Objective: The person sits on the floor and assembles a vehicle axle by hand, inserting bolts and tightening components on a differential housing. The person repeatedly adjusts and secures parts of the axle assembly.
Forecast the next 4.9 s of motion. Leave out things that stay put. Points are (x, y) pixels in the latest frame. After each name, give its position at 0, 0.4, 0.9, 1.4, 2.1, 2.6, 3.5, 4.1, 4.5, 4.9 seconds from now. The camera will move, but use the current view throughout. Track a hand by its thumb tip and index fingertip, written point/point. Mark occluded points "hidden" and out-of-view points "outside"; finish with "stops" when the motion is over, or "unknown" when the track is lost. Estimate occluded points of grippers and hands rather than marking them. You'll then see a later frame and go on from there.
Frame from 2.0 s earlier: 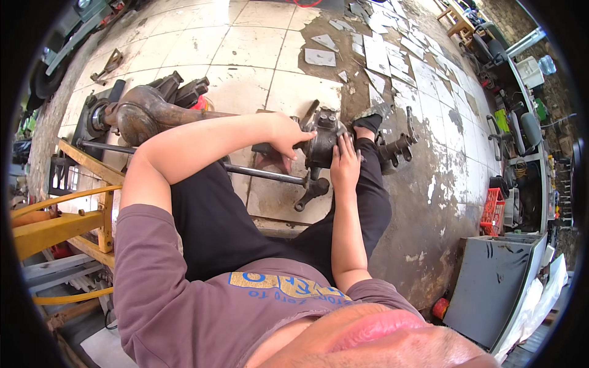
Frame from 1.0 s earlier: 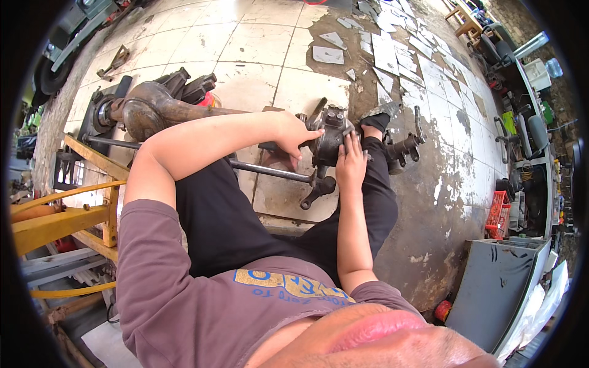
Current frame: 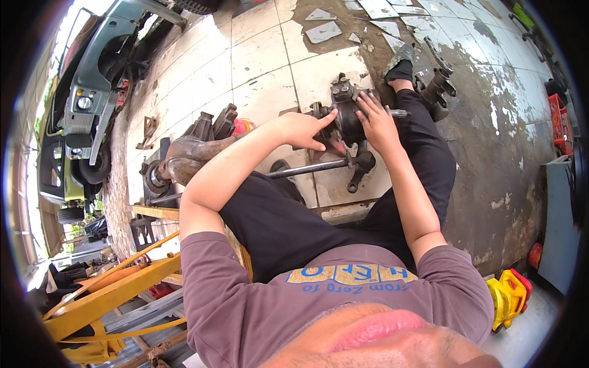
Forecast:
left hand: (322, 149)/(334, 111) (324, 149)/(335, 112) (329, 138)/(337, 113) (329, 141)/(335, 113) (332, 143)/(336, 114) stops

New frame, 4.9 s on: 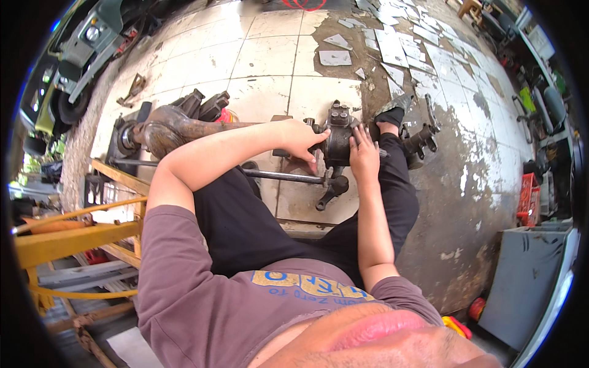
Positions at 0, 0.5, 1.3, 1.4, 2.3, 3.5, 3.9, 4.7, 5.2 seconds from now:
dark brown folded sandpaper: (359, 128) (357, 127) (356, 135) (360, 127) (364, 130) (352, 138) (339, 145) (336, 147) (327, 155)
left hand: (314, 161)/(330, 131) (313, 160)/(330, 129) (313, 162)/(331, 129) (313, 161)/(330, 129) (312, 161)/(330, 130) (327, 146)/(337, 131) (332, 148)/(338, 137) (323, 138)/(328, 133) (327, 149)/(326, 140)
right hand: (351, 140)/(355, 129) (352, 140)/(355, 129) (350, 145)/(353, 133) (354, 139)/(356, 128) (362, 139)/(363, 128) (353, 143)/(353, 139) (340, 151)/(336, 143) (346, 146)/(339, 141) (335, 148)/(333, 145)

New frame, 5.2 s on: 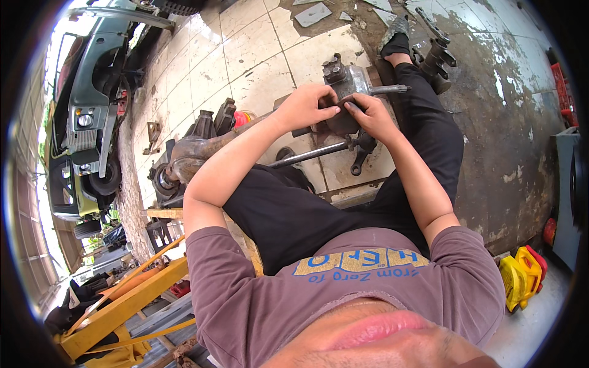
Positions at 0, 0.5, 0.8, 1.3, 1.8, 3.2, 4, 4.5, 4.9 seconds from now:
dark brown folded sandpaper: (341, 117) (340, 118) (340, 114) (342, 118) (342, 121) (367, 88) (362, 82) stops
right hand: (346, 105)/(344, 103) (340, 113)/(339, 106) (344, 109)/(343, 101) (344, 109)/(343, 102) (339, 126)/(338, 116) (359, 97)/(359, 74) (359, 93)/(357, 75) (358, 96)/(358, 77) (359, 91)/(355, 78)

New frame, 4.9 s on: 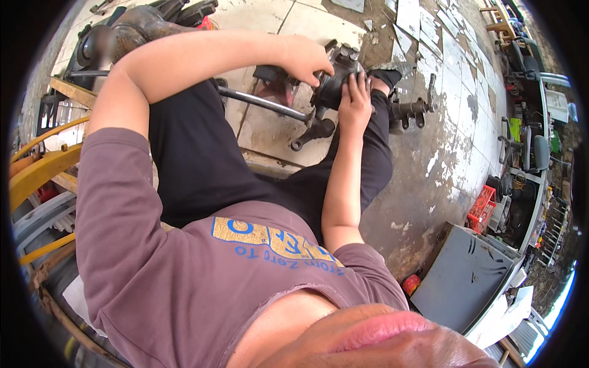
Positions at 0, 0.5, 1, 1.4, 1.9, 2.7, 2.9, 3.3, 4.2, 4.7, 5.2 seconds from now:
right hand: (345, 85)/(351, 74) (350, 81)/(358, 70) (346, 85)/(356, 73) (349, 85)/(355, 74) (356, 81)/(359, 71) (348, 84)/(356, 75) (339, 91)/(349, 80) (346, 84)/(354, 75) (349, 84)/(355, 74) (348, 90)/(351, 79) (344, 92)/(347, 82)

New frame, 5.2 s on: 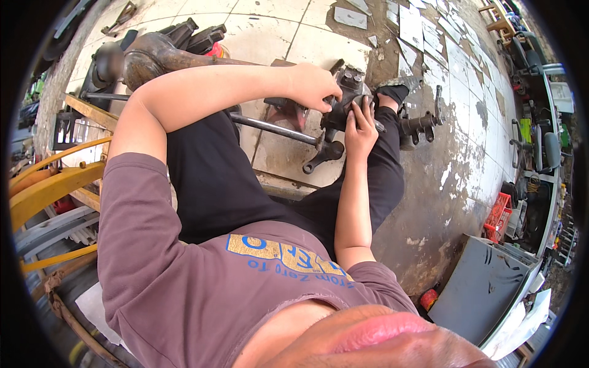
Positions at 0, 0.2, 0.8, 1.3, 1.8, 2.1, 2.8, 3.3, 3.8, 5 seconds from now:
right hand: (352, 111)/(354, 101) (356, 107)/(358, 97) (353, 106)/(357, 97) (356, 104)/(360, 95) (356, 103)/(360, 95) (359, 100)/(361, 93) (346, 110)/(349, 102) (356, 103)/(359, 93) (358, 100)/(362, 92) (350, 108)/(366, 95)

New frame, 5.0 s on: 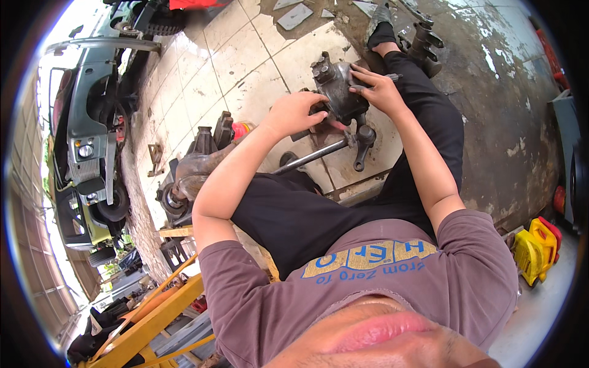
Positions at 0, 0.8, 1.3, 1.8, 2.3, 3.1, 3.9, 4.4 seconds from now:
dark brown folded sandpaper: (358, 80) (381, 96) (381, 104) (355, 71) (307, 53) (323, 48) (355, 70) (358, 71)
left hand: (325, 116)/(325, 102) (328, 97)/(329, 79) (369, 122)/(371, 105) (343, 91)/(341, 75) (294, 65)/(284, 55) (317, 65)/(308, 55) (335, 116)/(330, 103) (335, 122)/(329, 109)
right hand: (353, 91)/(353, 70) (381, 100)/(376, 90) (376, 116)/(376, 103) (356, 76)/(351, 58) (329, 62)/(324, 47) (331, 49)/(325, 45) (365, 73)/(351, 63) (363, 76)/(355, 65)

